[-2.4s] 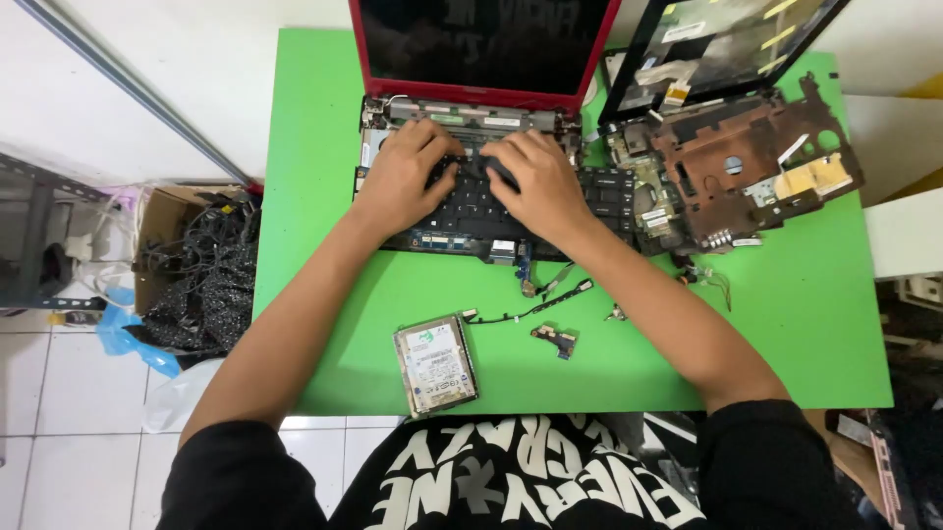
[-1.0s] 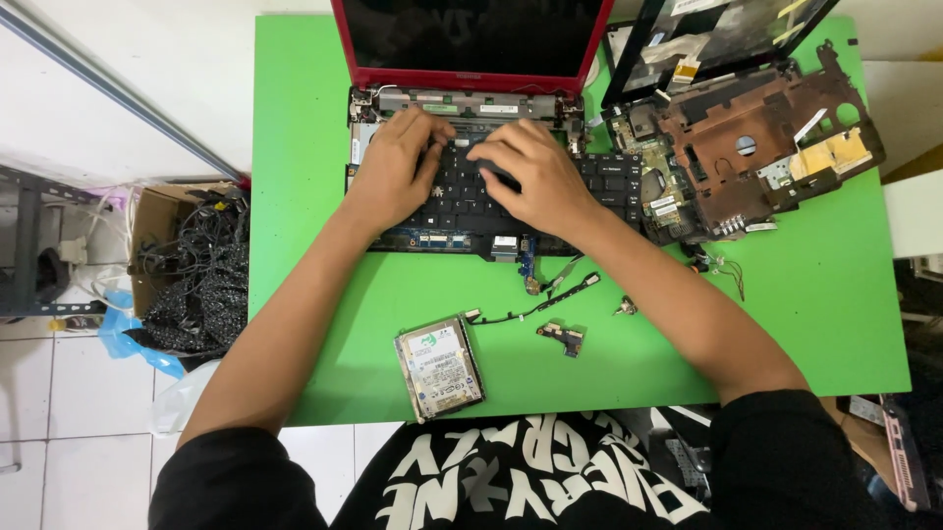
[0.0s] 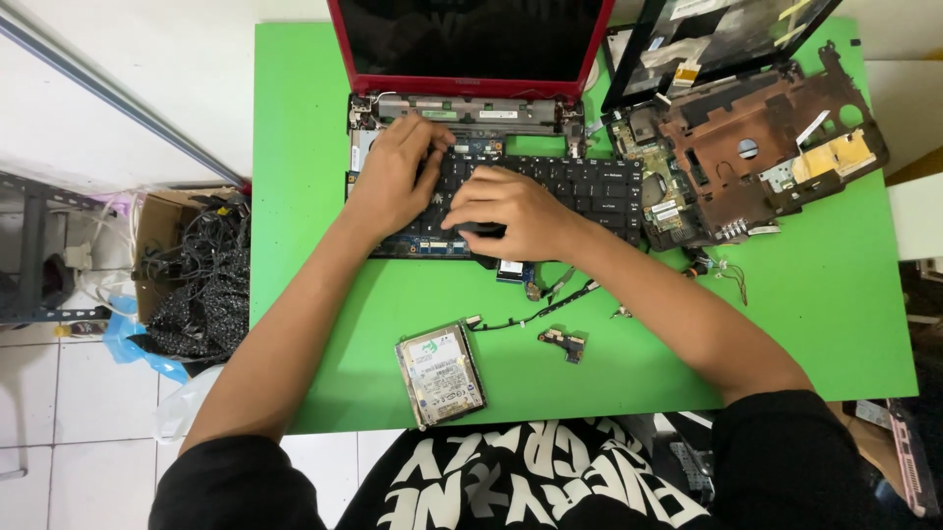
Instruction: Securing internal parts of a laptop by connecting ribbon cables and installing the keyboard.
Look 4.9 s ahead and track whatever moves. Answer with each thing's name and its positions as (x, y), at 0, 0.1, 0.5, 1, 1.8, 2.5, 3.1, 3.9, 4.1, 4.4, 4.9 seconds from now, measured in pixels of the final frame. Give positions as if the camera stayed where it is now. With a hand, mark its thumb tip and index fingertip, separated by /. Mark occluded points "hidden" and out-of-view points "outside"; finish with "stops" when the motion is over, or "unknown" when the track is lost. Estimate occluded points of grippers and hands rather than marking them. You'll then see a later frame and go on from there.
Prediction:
left hand: (437, 152)/(452, 144) (437, 152)/(452, 144) (435, 153)/(455, 144) (436, 153)/(455, 142) (432, 151)/(437, 149) stops
right hand: (461, 229)/(449, 226) (460, 224)/(448, 221) (466, 213)/(449, 209) (486, 167)/(473, 152) (486, 165)/(474, 144) (475, 168)/(469, 151) (450, 215)/(441, 210) (462, 191)/(454, 185) (441, 236)/(432, 233) (459, 193)/(449, 189) (445, 222)/(436, 218)

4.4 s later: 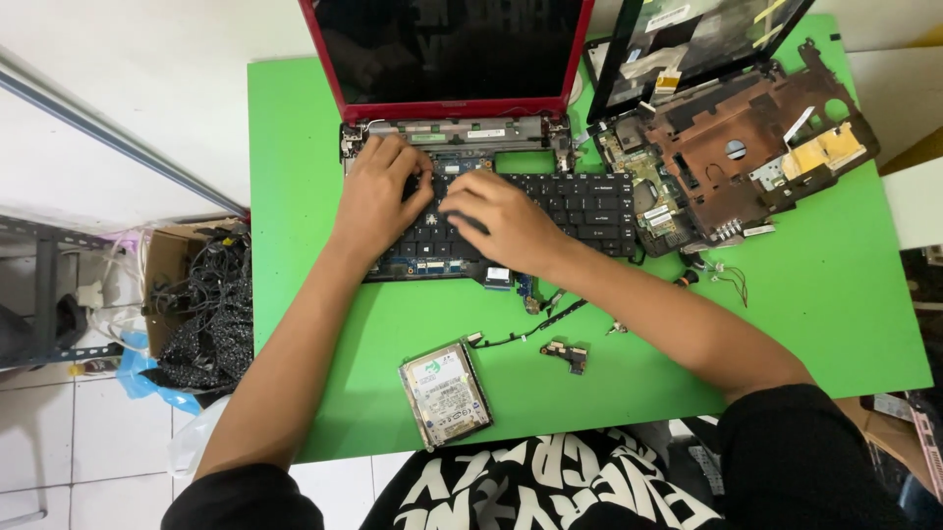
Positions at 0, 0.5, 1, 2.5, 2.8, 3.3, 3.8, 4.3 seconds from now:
right hand: (452, 215)/(442, 210) (440, 243)/(430, 240) (436, 263)/(425, 262) (455, 235)/(441, 229) (438, 234)/(429, 229) (463, 176)/(457, 169) (454, 193)/(447, 187) (439, 191)/(427, 188)

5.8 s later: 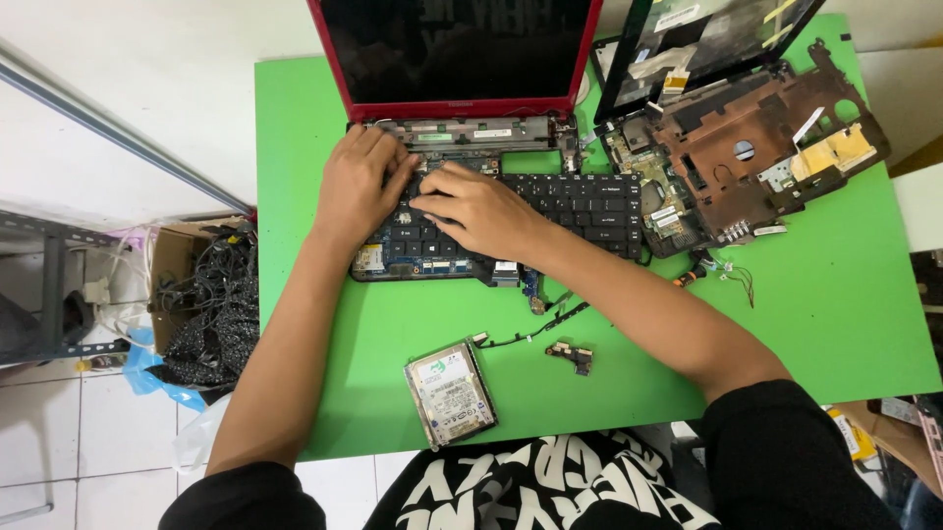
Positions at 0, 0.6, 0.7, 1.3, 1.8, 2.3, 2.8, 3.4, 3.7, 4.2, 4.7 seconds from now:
left hand: (415, 159)/(400, 165) (416, 159)/(399, 163) (416, 158)/(399, 162) (396, 139)/(387, 155) (406, 150)/(401, 161) (411, 156)/(406, 163) (426, 177)/(412, 160) stops
right hand: (428, 213)/(418, 207) (433, 199)/(418, 190) (438, 180)/(428, 169) (435, 190)/(415, 169) (433, 197)/(408, 169) (433, 197)/(415, 186) (430, 221)/(405, 210) (430, 224)/(404, 228) (429, 253)/(403, 255) (429, 246)/(415, 240) (436, 264)/(424, 267)

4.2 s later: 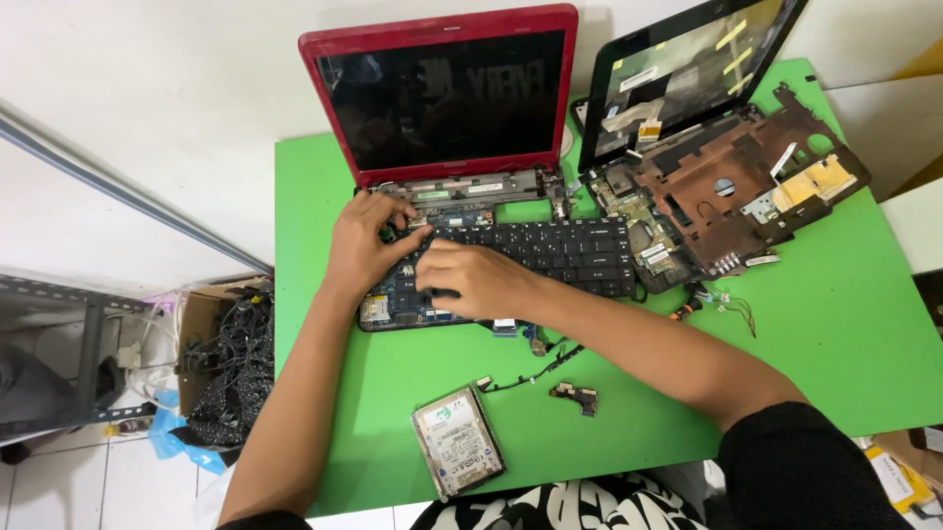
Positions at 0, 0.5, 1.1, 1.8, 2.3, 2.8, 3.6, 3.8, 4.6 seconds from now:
right hand: (432, 295)/(418, 291) (439, 311)/(427, 315) (439, 292)/(423, 295) (441, 262)/(424, 250) (444, 253)/(432, 243) (440, 262)/(425, 252) (443, 253)/(432, 243) (437, 275)/(422, 267) (438, 275)/(423, 268)

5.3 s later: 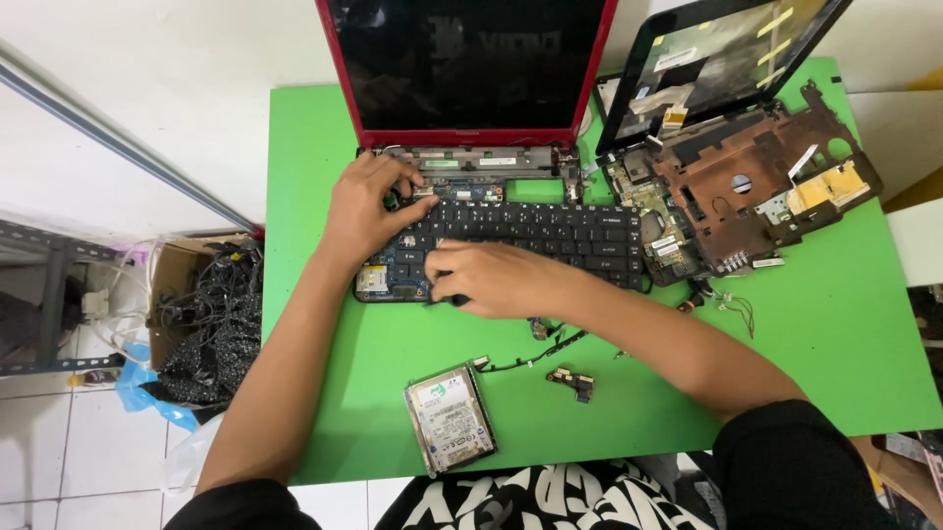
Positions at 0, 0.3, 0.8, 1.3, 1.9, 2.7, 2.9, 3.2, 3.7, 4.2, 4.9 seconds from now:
right hand: (455, 300)/(442, 299) (490, 289)/(478, 287) (459, 283)/(445, 278) (466, 276)/(457, 278) (471, 270)/(465, 275) (478, 269)/(468, 276) (487, 275)/(482, 276) (479, 288)/(476, 276) (479, 275)/(471, 279) (459, 269)/(448, 277) (496, 263)/(487, 266)

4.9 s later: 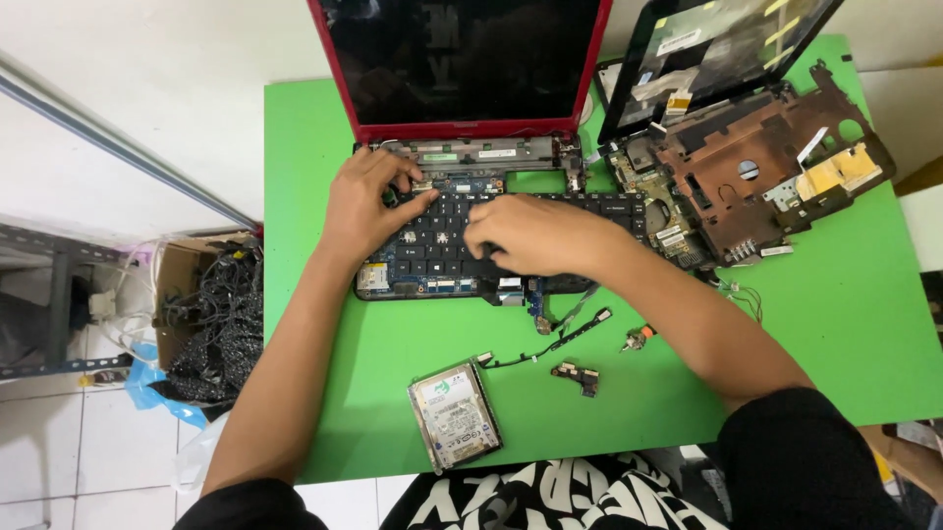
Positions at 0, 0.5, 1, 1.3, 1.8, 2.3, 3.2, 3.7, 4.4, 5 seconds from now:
right hand: (498, 257)/(488, 260) (449, 247)/(430, 252) (469, 204)/(456, 206) (448, 244)/(433, 252) (466, 191)/(450, 189) (446, 228)/(438, 238) (454, 213)/(443, 216) (457, 208)/(450, 214) (463, 210)/(458, 216) (454, 239)/(451, 251)

